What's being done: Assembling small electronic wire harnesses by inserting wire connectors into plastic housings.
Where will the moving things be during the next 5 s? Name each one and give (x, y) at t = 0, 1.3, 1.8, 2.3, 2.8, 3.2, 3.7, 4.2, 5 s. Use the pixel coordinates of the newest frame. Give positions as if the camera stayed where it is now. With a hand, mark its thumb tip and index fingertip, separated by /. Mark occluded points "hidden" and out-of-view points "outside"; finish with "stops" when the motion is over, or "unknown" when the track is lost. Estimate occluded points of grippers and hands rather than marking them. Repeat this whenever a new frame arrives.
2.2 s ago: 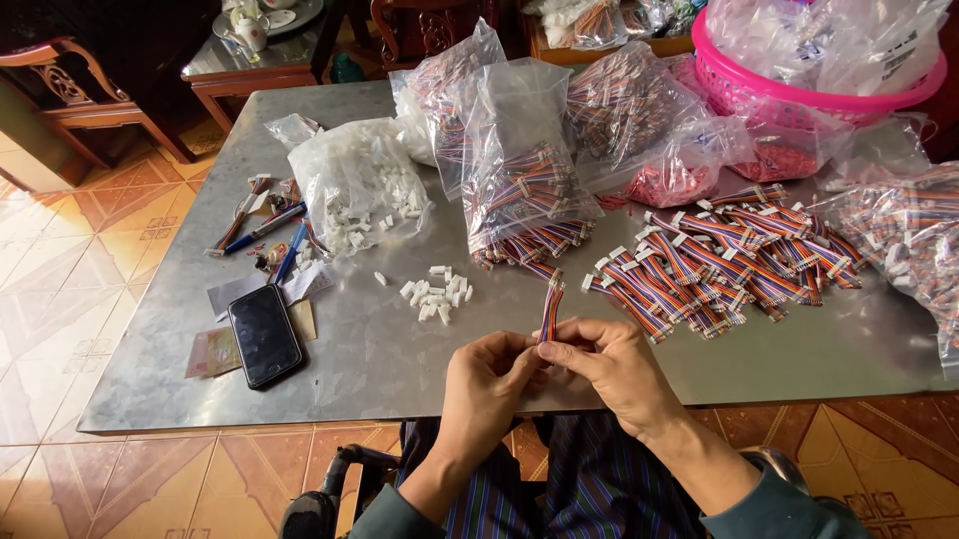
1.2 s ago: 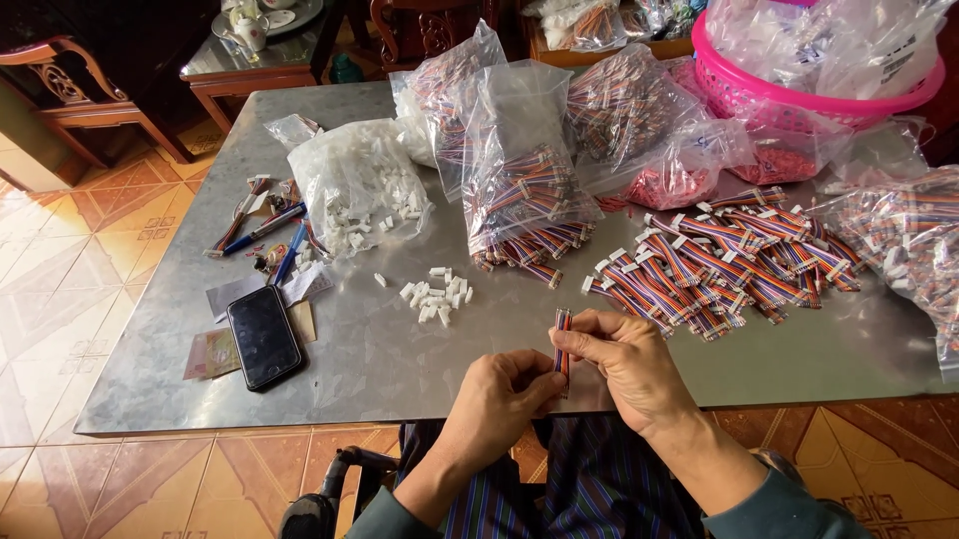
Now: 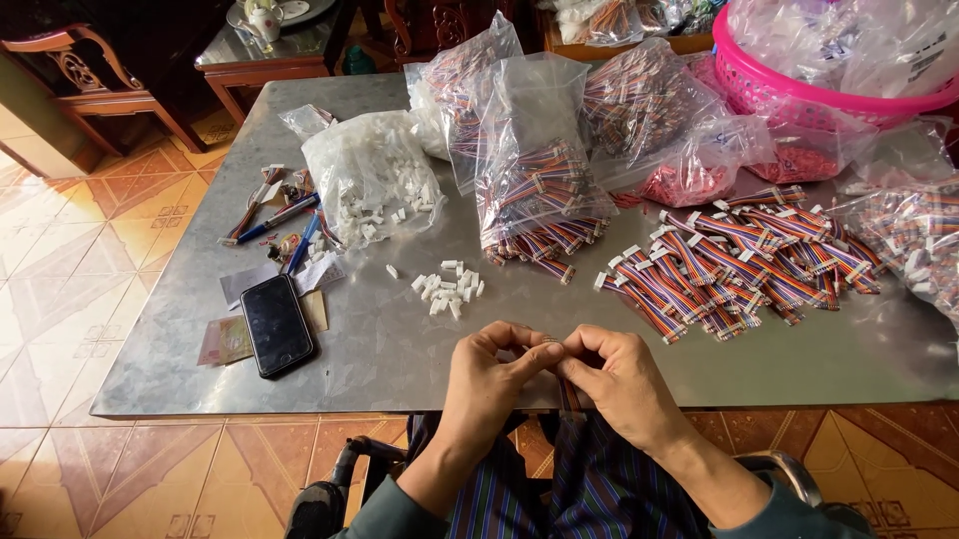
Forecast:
multicolored ribbon wire: (566, 380) (581, 332) (576, 334) (580, 337) (583, 340) (583, 338) (581, 340) stops
small white plastic housing: hidden hidden hidden (543, 317) (548, 326) (547, 328) (550, 330) (551, 340) (552, 340)
left hand: (562, 348)/(548, 352) (449, 319)/(461, 314) (484, 316)/(483, 306) (539, 321)/(545, 310) (543, 323)/(549, 312) (541, 325)/(549, 316) (544, 325)/(552, 318) (553, 344)/(554, 325) (548, 344)/(554, 325)
right hand: (552, 357)/(545, 368) (565, 326)/(564, 340) (564, 329)/(566, 343) (565, 329)/(563, 341) (567, 332)/(565, 340) (569, 331)/(567, 349) (569, 334)/(569, 353) (566, 344)/(571, 363) (563, 345)/(565, 360)

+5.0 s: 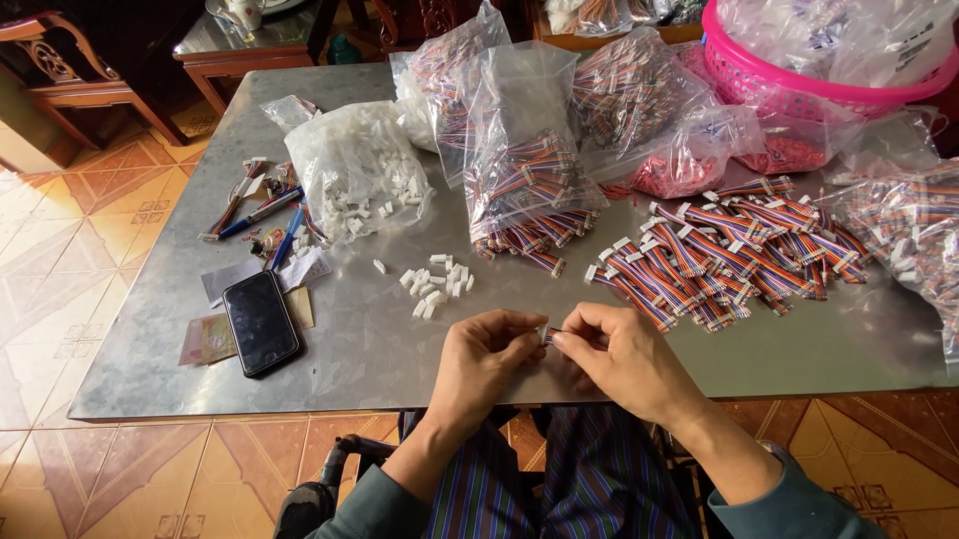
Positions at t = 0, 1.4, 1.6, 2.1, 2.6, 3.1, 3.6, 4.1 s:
multicolored ribbon wire: (569, 341) (563, 341) (567, 341) (560, 343) (557, 343) (615, 317) (627, 318) (637, 309)
small white plastic housing: (542, 335) (538, 333) (541, 334) (535, 333) (534, 331) (592, 288) (602, 285) (607, 280)
multicolored ribbon wire: hidden hidden hidden hidden hidden hidden (518, 263) (537, 320)
left hand: (539, 339)/(544, 320) (536, 319)/(544, 327) (537, 320)/(543, 337) (531, 316)/(527, 350) (533, 318)/(528, 351) (572, 307)/(564, 257) (519, 290)/(523, 288) (535, 343)/(514, 326)
right hand: (554, 340)/(556, 355) (545, 335)/(542, 346) (548, 337)/(544, 352) (542, 335)/(537, 353) (538, 340)/(536, 358) (590, 305)/(589, 319) (611, 305)/(609, 313) (536, 340)/(532, 334)

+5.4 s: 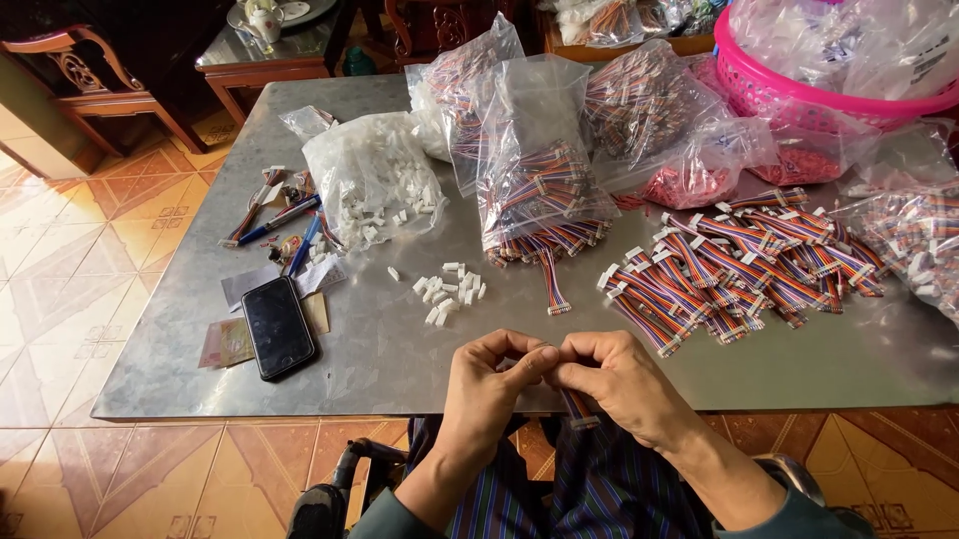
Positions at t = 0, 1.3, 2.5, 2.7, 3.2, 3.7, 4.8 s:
multicolored ribbon wire: (569, 394) (570, 346) (572, 341) (574, 344) (577, 348) stops
small white plastic housing: hidden hidden (538, 328) (542, 333) (547, 340) stops
left hand: (556, 351)/(550, 357) (527, 344)/(531, 335) (533, 325)/(541, 318) (536, 327)/(546, 320) (539, 334)/(549, 330) (551, 351)/(550, 332) (542, 353)/(547, 333)
right hand: (549, 371)/(558, 389) (556, 336)/(550, 349) (558, 338)/(553, 345) (559, 340)/(557, 352) (564, 342)/(568, 368) (563, 349)/(568, 371) (554, 356)/(560, 370)

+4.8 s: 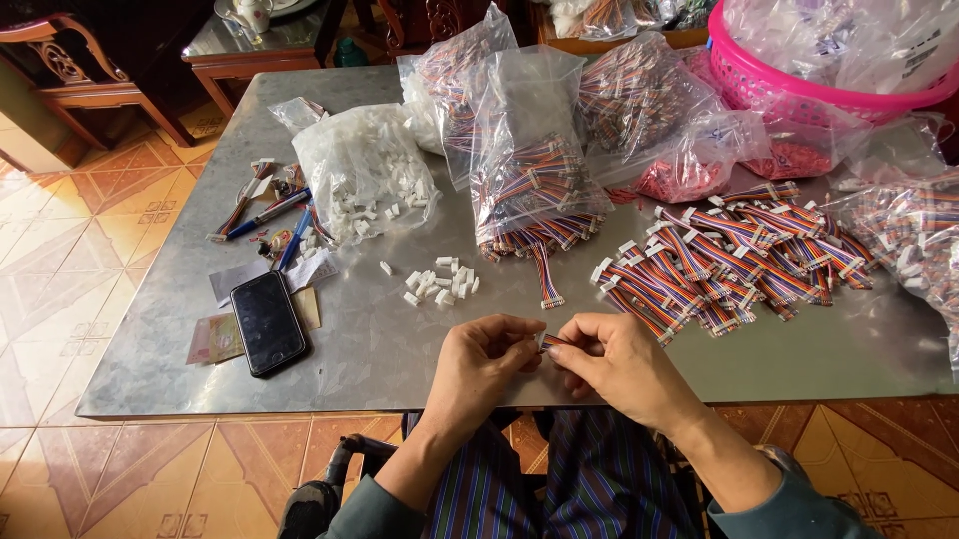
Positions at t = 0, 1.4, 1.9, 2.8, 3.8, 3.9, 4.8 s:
multicolored ribbon wire: (568, 349) (568, 346) (607, 327) (628, 305) (642, 309) stops
small white plastic housing: (541, 341) (543, 331) (576, 303) (606, 285) (615, 280) stops
multicolored ribbon wire: (544, 275) (544, 275) (544, 275) (532, 266) (553, 330) (552, 334) (554, 382)
left hand: (534, 348)/(539, 327) (533, 320)/(532, 347) (561, 320)/(569, 288) (514, 312)/(519, 304) (548, 361)/(525, 321) (550, 364)/(528, 324) (548, 349)/(539, 355)
right hand: (546, 350)/(552, 365) (543, 341)/(543, 360) (582, 315)/(579, 331) (613, 311)/(603, 287) (540, 350)/(545, 358) (541, 347)/(549, 358) (539, 363)/(538, 376)

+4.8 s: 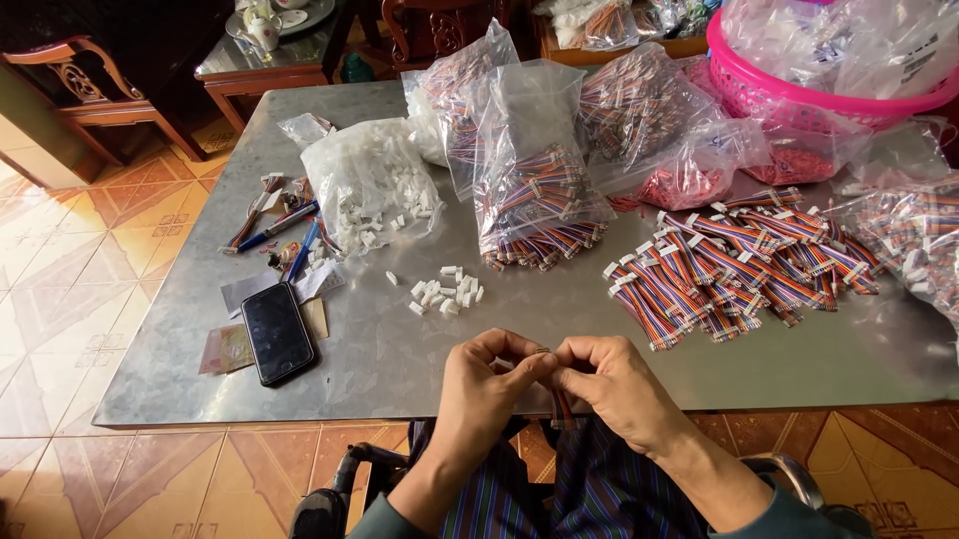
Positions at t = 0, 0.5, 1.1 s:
multicolored ribbon wire: (559, 389) (567, 386) (566, 359)
left hand: (553, 357)/(543, 363) (552, 350)/(551, 351) (539, 332)/(536, 343)
right hand: (544, 371)/(543, 384) (549, 364)/(558, 386) (543, 348)/(540, 356)

